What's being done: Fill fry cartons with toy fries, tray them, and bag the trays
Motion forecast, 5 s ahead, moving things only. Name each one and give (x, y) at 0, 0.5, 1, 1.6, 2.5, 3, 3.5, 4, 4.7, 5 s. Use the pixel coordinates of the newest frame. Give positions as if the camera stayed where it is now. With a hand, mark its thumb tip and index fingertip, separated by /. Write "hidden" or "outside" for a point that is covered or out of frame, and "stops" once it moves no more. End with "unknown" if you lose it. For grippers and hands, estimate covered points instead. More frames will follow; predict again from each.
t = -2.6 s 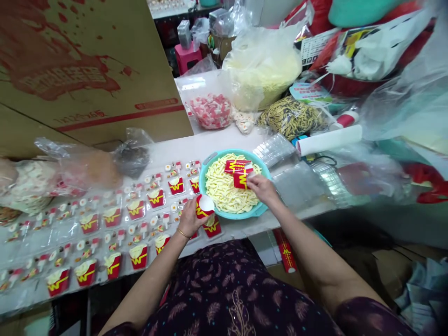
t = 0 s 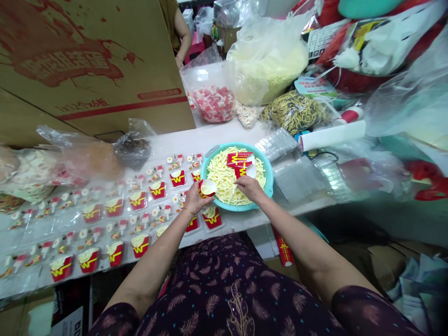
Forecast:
red fry carton: (207, 189) (209, 190) (223, 186) (221, 191) (64, 244) (63, 218) (68, 219) stops
red fry carton: (244, 172) (244, 172) (244, 172) (244, 172) (244, 172) (244, 172) (244, 172) (244, 172) (244, 172) (228, 189)
handful of yellow toy fries: (209, 187) (211, 187) (224, 184) (223, 186) hidden hidden hidden hidden hidden hidden
left hand: (214, 198)/(204, 182) (215, 199)/(206, 182) (229, 195)/(221, 179) (222, 189)/(219, 181) (67, 244)/(61, 234) (70, 235)/(68, 227) (75, 230)/(70, 223) (75, 231)/(75, 225) (210, 199)/(212, 192) (228, 203)/(224, 181)
right hand: (237, 184)/(233, 184) (244, 188)/(240, 186) (228, 184)/(223, 182) (232, 179)/(225, 178) (58, 243)/(64, 244) (62, 214)/(66, 216) (71, 218)/(69, 221) (139, 235)/(144, 232) (247, 176)/(248, 176) (227, 196)/(228, 201)

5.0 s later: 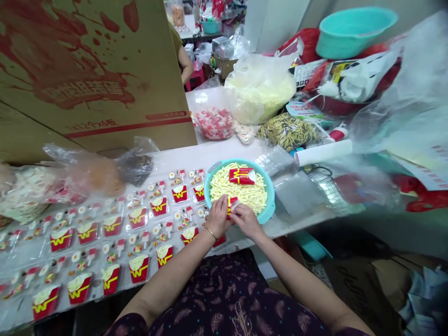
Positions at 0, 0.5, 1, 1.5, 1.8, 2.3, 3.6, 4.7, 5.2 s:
red fry carton: (232, 204) (200, 212) (218, 205) (227, 202) (230, 201) (231, 204) (226, 204) (239, 208) (238, 205)
handful of yellow toy fries: hidden hidden (252, 193) (244, 193) (233, 198) (230, 203) (226, 200) hidden hidden
left hand: (232, 219)/(228, 197) (209, 223)/(196, 202) (225, 214)/(217, 196) (231, 213)/(225, 194) (233, 208)/(229, 193) (237, 212)/(230, 197) (230, 208)/(221, 198) (239, 204)/(235, 196) (236, 201)/(232, 195)
right hand: (232, 212)/(233, 216) (221, 206)/(216, 194) (249, 197)/(244, 190) (242, 198)/(239, 189) (233, 200)/(232, 195) (234, 205)/(230, 209) (256, 200)/(251, 198) (240, 204)/(238, 208) (244, 200)/(239, 198)

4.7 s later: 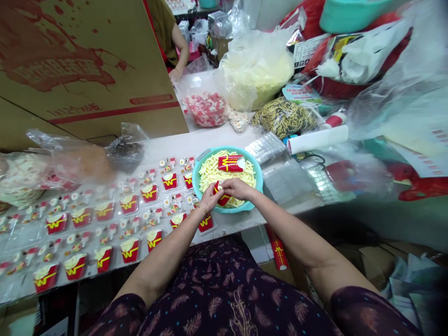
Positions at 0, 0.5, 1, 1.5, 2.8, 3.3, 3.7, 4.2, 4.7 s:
red fry carton: (222, 194) (221, 191) (205, 197) (101, 242) (22, 282) (18, 286) stops
red fry carton: hidden hidden hidden hidden hidden hidden hidden (232, 170) (229, 186)
left hand: (224, 190)/(222, 183) (221, 187)/(218, 182) (207, 193)/(207, 190) (105, 242)/(99, 235) (25, 284)/(20, 279) (84, 240)/(83, 232) (182, 204)/(185, 198) (230, 182)/(230, 160) (233, 200)/(231, 175)
right hand: (225, 191)/(222, 194) (230, 186)/(225, 184) (204, 193)/(205, 198) (93, 236)/(108, 235) (25, 279)/(27, 281) (164, 220)/(169, 217) (239, 165)/(240, 166) (234, 171)/(233, 178) (232, 189)/(231, 196)

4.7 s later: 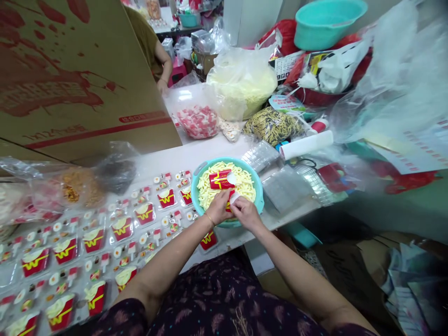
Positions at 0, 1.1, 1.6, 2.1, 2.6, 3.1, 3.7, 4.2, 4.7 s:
red fry carton: (230, 200) (203, 213) (217, 203) (216, 204) (207, 206) (215, 205) (211, 205) (208, 206) (217, 205)
handful of yellow toy fries: hidden (230, 202) (221, 199) (218, 200) (209, 204) hidden hidden hidden hidden
left hand: (235, 214)/(231, 188) (209, 222)/(199, 202) (219, 213)/(213, 193) (220, 213)/(213, 195) (212, 214)/(204, 197) (217, 215)/(211, 197) (218, 214)/(208, 198) (214, 215)/(204, 198) (224, 213)/(215, 198)
right hand: (234, 203)/(234, 210) (232, 206)/(227, 197) (224, 201)/(219, 194) (221, 204)/(217, 203) (236, 211)/(227, 205) (227, 202)/(224, 199) (228, 204)/(220, 202) (229, 201)/(225, 199) (219, 205)/(213, 209)

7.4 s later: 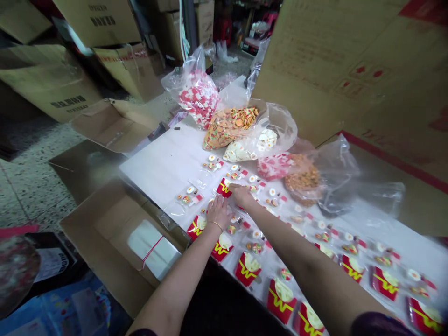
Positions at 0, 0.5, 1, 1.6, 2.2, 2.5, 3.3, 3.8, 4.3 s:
left hand: (233, 212)/(226, 198) (244, 224)/(240, 212) outside outside outside outside outside outside outside
right hand: (233, 194)/(227, 190) (293, 251)/(283, 245) outside outside outside outside outside outside outside

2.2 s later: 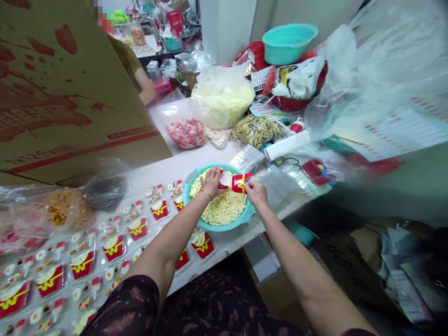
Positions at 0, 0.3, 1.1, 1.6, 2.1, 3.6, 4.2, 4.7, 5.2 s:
red fry carton: (241, 183) (222, 211) (186, 223) (209, 210) (211, 207) (200, 214) (204, 216) (183, 229) (57, 323)
handful of yellow toy fries: hidden hidden (215, 203) (213, 203) (212, 203) (201, 209) hidden hidden hidden
left hand: (225, 189)/(222, 168) (225, 223)/(222, 198) (194, 231)/(180, 214) (212, 219)/(205, 199) (215, 216)/(209, 200) (204, 215)/(199, 207) (209, 216)/(204, 207) (187, 226)/(183, 220) (66, 316)/(58, 307)
right hand: (245, 184)/(242, 188) (224, 214)/(223, 221) (217, 206)/(212, 201) (216, 207)/(211, 199) (214, 205)/(211, 205) (222, 199)/(220, 197) (207, 208)/(201, 211) (181, 225)/(177, 229) (37, 328)/(48, 327)

